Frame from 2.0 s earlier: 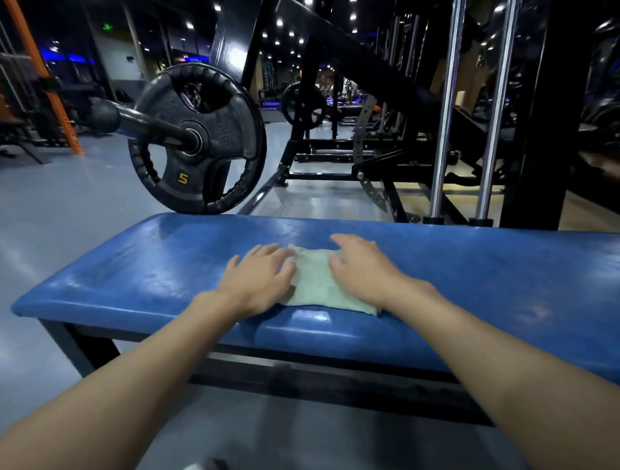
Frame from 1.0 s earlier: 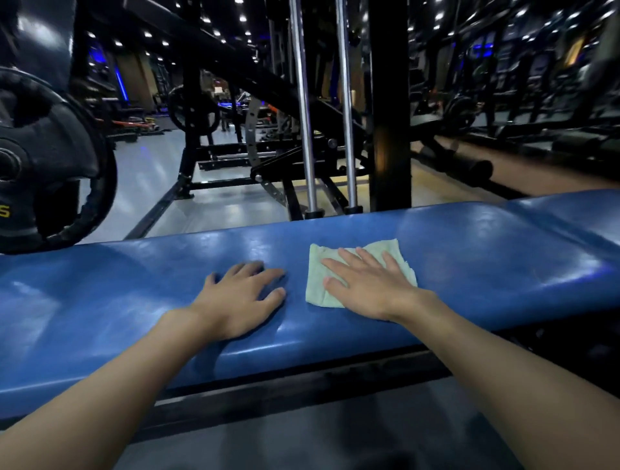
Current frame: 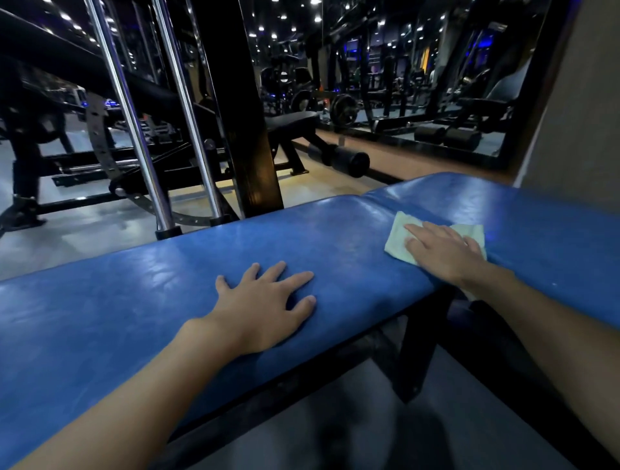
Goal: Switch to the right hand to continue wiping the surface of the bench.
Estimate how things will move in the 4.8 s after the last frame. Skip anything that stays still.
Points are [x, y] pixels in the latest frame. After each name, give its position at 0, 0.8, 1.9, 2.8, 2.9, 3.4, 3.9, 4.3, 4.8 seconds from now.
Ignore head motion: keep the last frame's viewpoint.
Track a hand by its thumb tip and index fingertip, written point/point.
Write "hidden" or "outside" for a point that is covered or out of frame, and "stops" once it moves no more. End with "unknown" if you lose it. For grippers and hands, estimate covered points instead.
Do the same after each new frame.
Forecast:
light green cloth: [434, 246] [355, 286] outside outside outside hidden hidden hidden hidden
left hand: [314, 294]/[310, 267] [240, 320]/[242, 287] outside outside outside unknown
right hand: [410, 239]/[407, 224] [326, 289]/[322, 263] outside outside outside outside outside outside outside

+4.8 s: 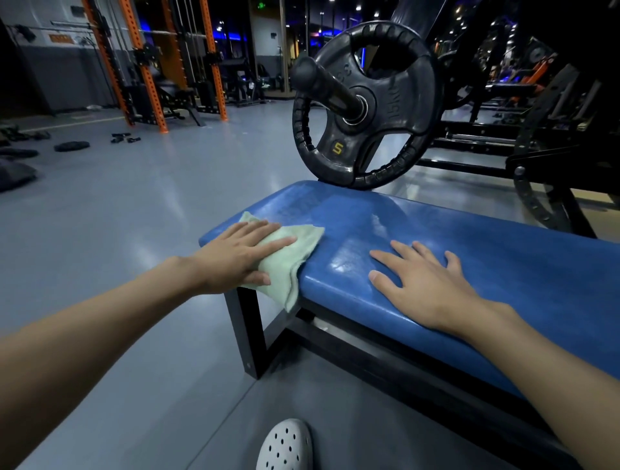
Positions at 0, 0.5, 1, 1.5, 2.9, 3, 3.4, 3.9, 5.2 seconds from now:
light green cloth: [277, 255] [322, 275] [358, 291] [400, 309] [514, 353] [574, 380] [601, 392] outside outside
left hand: [274, 277]/[291, 235] [317, 297]/[336, 250] [352, 312]/[372, 263] [396, 334]/[416, 277] [514, 391]/[531, 321] [576, 418]/[590, 342] [514, 342]/[496, 290] [526, 345]/[522, 312] outside
right hand: [372, 270]/[370, 249] [410, 289]/[406, 258] [446, 301]/[438, 270] [516, 319]/[502, 284] outside outside [581, 356]/[560, 323] [612, 380]/[619, 359] outside

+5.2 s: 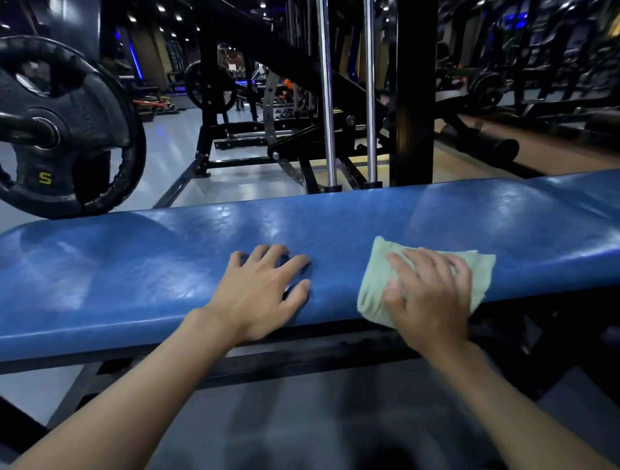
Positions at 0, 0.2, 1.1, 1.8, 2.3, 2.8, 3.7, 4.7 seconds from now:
light green cloth: [424, 281] [438, 280] [559, 273] outside outside [612, 220] [472, 180] [367, 193]
left hand: [307, 280]/[306, 266] [342, 278]/[341, 263] [443, 276]/[429, 251] [554, 258]/[538, 245] [545, 225]/[527, 218] [502, 202]/[492, 196] [427, 187]/[418, 187] [330, 187]/[326, 188]
right hand: [395, 278]/[397, 258] [403, 266]/[411, 258] [543, 254]/[542, 247] outside [590, 229]/[604, 219] [561, 212]/[569, 202] [442, 175]/[436, 185] [338, 192]/[337, 191]

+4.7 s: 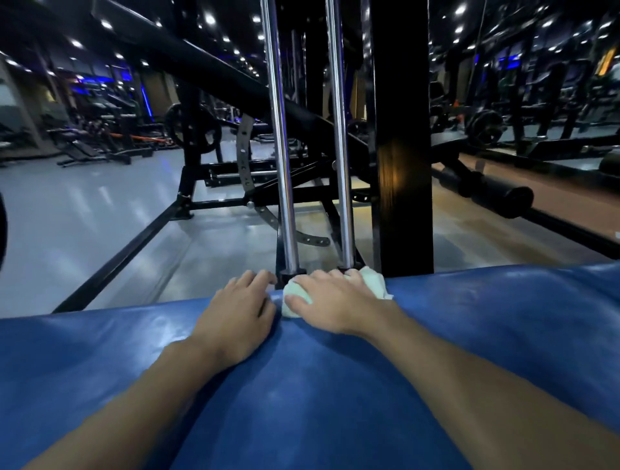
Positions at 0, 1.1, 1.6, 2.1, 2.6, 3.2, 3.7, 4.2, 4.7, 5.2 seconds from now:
light green cloth: [336, 292] [263, 303] [169, 311] [82, 321] [6, 330] outside outside outside outside outside
left hand: [271, 296]/[275, 285] [301, 295]/[300, 279] [204, 299]/[211, 292] [119, 306]/[134, 294] [57, 309]/[62, 316] outside outside outside outside outside
right hand: [290, 295]/[295, 284] [327, 307]/[328, 295] [259, 318]/[267, 292] [134, 339]/[168, 308] [93, 342]/[141, 313] outside outside outside outside outside

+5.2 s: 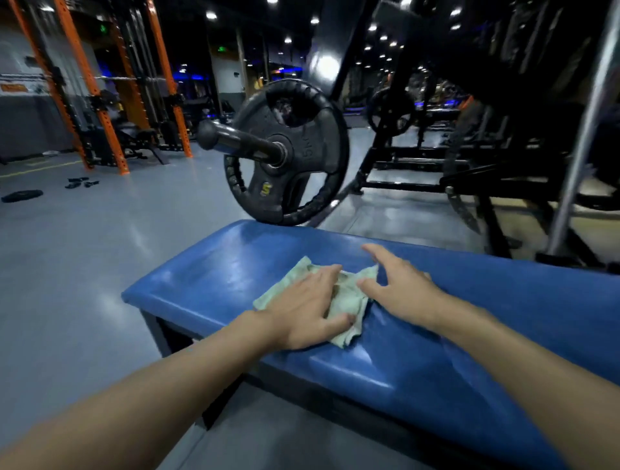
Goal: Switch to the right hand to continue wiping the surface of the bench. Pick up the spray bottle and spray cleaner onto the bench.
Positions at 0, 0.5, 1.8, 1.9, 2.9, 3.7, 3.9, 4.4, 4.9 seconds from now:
light green cloth: [320, 298] outside outside outside outside hidden hidden hidden hidden
left hand: [353, 311]/[339, 275] outside outside outside outside unknown
right hand: [358, 274]/[362, 238] outside outside outside outside unknown

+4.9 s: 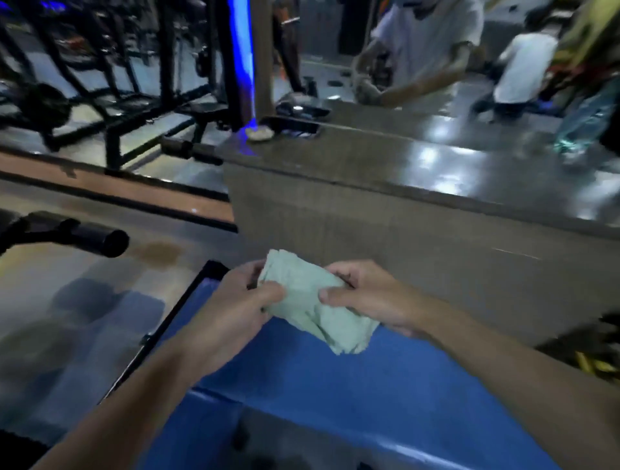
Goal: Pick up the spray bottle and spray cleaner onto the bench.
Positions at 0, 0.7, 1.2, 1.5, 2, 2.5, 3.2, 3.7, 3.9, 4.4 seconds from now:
light green cloth: [315, 302] [611, 231] [611, 242] [515, 320] [442, 382] [417, 400] [348, 387] [322, 386] [308, 385] [275, 386]
teal transparent spray bottle: hidden outside outside outside outside outside outside [419, 460] [401, 454] [357, 428]
left hand: [285, 291]/[297, 274] [619, 210]/[601, 203] outside/[617, 214] [528, 307]/[534, 293] [453, 394]/[466, 374] [439, 413]/[430, 393] [361, 396]/[356, 371] [337, 383]/[330, 360] [322, 380]/[314, 358] [290, 377]/[280, 355]
right hand: [313, 299]/[312, 288] outside outside outside [539, 445]/[543, 452] [520, 458]/[523, 461] [444, 431]/[448, 439] [402, 414]/[404, 416] [383, 407]/[390, 415] [340, 393]/[343, 393]

